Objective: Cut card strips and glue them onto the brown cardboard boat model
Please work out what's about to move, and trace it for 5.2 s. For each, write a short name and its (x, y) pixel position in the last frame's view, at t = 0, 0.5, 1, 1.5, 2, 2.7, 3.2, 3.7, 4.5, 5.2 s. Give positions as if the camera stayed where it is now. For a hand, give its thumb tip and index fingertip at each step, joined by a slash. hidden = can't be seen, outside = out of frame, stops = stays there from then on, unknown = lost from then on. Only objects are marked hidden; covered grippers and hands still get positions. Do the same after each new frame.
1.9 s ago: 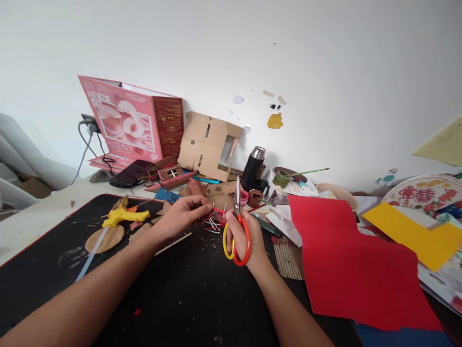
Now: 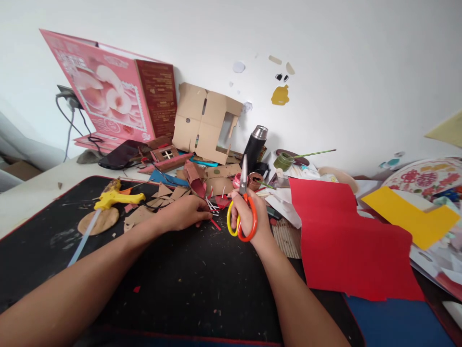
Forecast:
scissors with red and yellow handles: (243, 199) (241, 199) (240, 200) (242, 199) (240, 201) (236, 204) (232, 216) (238, 257) (231, 264) (231, 264)
left hand: (214, 216)/(202, 224) (218, 213)/(204, 222) (217, 209)/(205, 219) (211, 199)/(201, 206) (210, 220)/(214, 206) (212, 207)/(213, 209) (199, 180)/(203, 180) (197, 178)/(201, 178) (200, 181)/(203, 183) (204, 186)/(207, 186)
right hand: (231, 190)/(231, 198) (229, 191)/(229, 199) (226, 193)/(229, 200) (230, 190)/(230, 198) (225, 194)/(227, 201) (221, 198)/(223, 203) (215, 213)/(221, 217) (221, 274)/(233, 249) (232, 205)/(232, 200) (233, 206)/(234, 205)

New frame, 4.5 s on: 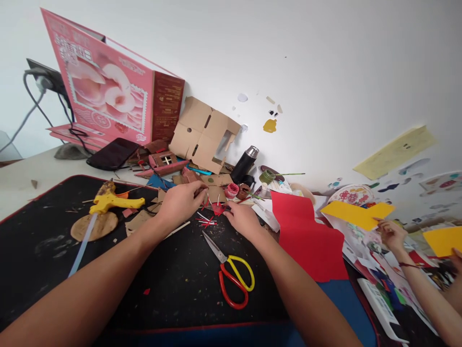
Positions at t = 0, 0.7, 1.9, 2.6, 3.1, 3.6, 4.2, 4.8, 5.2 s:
left hand: (205, 190)/(204, 192) (208, 194)/(206, 194) (208, 197)/(207, 198) stops
right hand: (226, 212)/(225, 207) (226, 213)/(226, 212) (225, 217)/(225, 217) (223, 212)/(225, 212) (215, 219)/(215, 222) (221, 199)/(224, 200) (218, 197)/(220, 198) (215, 213)/(217, 215) (208, 224)/(212, 215)

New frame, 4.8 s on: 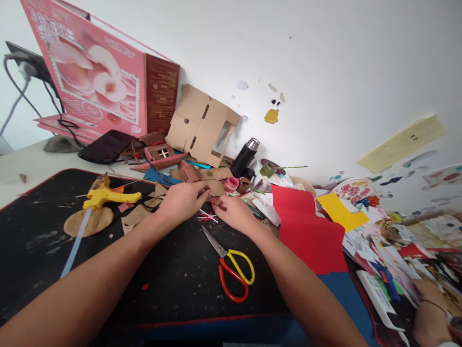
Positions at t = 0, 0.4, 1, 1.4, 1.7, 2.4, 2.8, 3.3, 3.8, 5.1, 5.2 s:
pile of red and white card strips: (207, 217) (204, 217) (205, 215) (207, 215) (223, 217) (226, 221) stops
left hand: (207, 191)/(205, 193) (207, 192)/(204, 194) (208, 193)/(205, 195) (208, 194)/(206, 195) (208, 201)/(205, 201) (201, 211)/(201, 212) (202, 211)/(201, 213) (221, 211)/(220, 212) (201, 175)/(202, 176) (205, 181)/(206, 181) (205, 182)/(206, 182)
right hand: (214, 207)/(216, 209) (207, 218)/(212, 210) (209, 216)/(210, 217) (214, 217)/(216, 216) (226, 219)/(226, 218) (233, 213)/(231, 216) (233, 216)/(230, 217) (236, 213)/(233, 216) (213, 195)/(216, 196) stops

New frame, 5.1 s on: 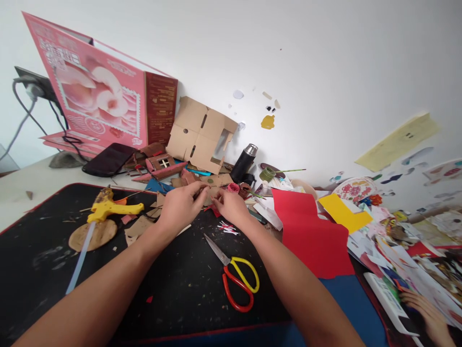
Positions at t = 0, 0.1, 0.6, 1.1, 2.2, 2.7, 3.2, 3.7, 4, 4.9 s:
left hand: (205, 189)/(206, 188) (205, 190)/(207, 189) (206, 191)/(207, 190) (206, 192)/(206, 191) (208, 195)/(207, 194) (222, 200)/(218, 204) (231, 207)/(215, 218) (230, 208)/(215, 218) (232, 213)/(217, 222) (234, 213)/(219, 219)
right hand: (213, 200)/(215, 201) (212, 203)/(215, 203) (210, 210)/(213, 204) (213, 206)/(217, 206) (228, 225)/(228, 229) (229, 214)/(230, 220) (225, 193)/(223, 201) (229, 201)/(224, 206) (228, 203)/(223, 207) (232, 201)/(227, 205)

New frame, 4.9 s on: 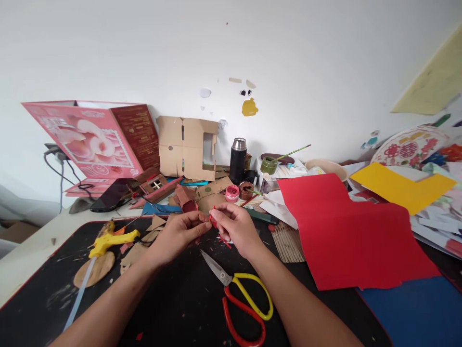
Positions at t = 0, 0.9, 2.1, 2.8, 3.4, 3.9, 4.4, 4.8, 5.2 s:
thin red card strip: (213, 221) (212, 222) (213, 223) (220, 210) stops
left hand: (217, 224)/(209, 233) (215, 223)/(208, 235) (215, 223)/(208, 232) (212, 220)/(211, 219) (198, 209)/(196, 211) (183, 202)/(178, 184) (186, 204)/(179, 182) (187, 203)/(182, 183) (190, 199)/(182, 182)
right hand: (211, 211)/(213, 216) (210, 212)/(212, 216) (211, 212)/(213, 216) (220, 204)/(222, 209) (223, 203)/(225, 207) (217, 208)/(221, 212) (214, 209)/(217, 215) (221, 204)/(223, 207) (220, 205)/(222, 209)

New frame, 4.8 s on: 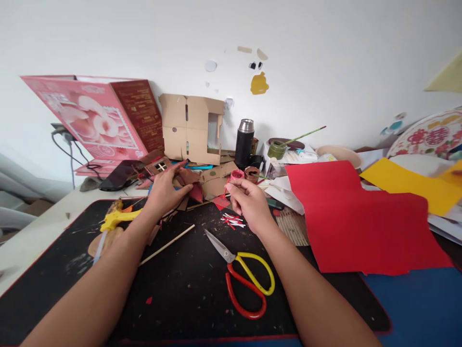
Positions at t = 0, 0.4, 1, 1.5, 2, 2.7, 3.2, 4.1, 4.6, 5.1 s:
brown cardboard boat model: (191, 184) (195, 183) (205, 198) (203, 198) (202, 198) (199, 201) (196, 201) stops
thin red card strip: (225, 193) (224, 192) (217, 197) (217, 199) (217, 198) (216, 199) stops
left hand: (192, 184)/(186, 164) (194, 179)/(186, 163) (208, 194)/(202, 172) (207, 194)/(202, 171) (205, 194)/(201, 171) (206, 194)/(202, 171) (205, 196)/(201, 171) (203, 195)/(198, 169) (204, 196)/(201, 171) (204, 197)/(202, 173)
right hand: (226, 184)/(228, 188) (225, 185)/(227, 190) (216, 190)/(219, 196) (214, 193)/(219, 199) (216, 192)/(220, 197) (214, 192)/(221, 195) stops

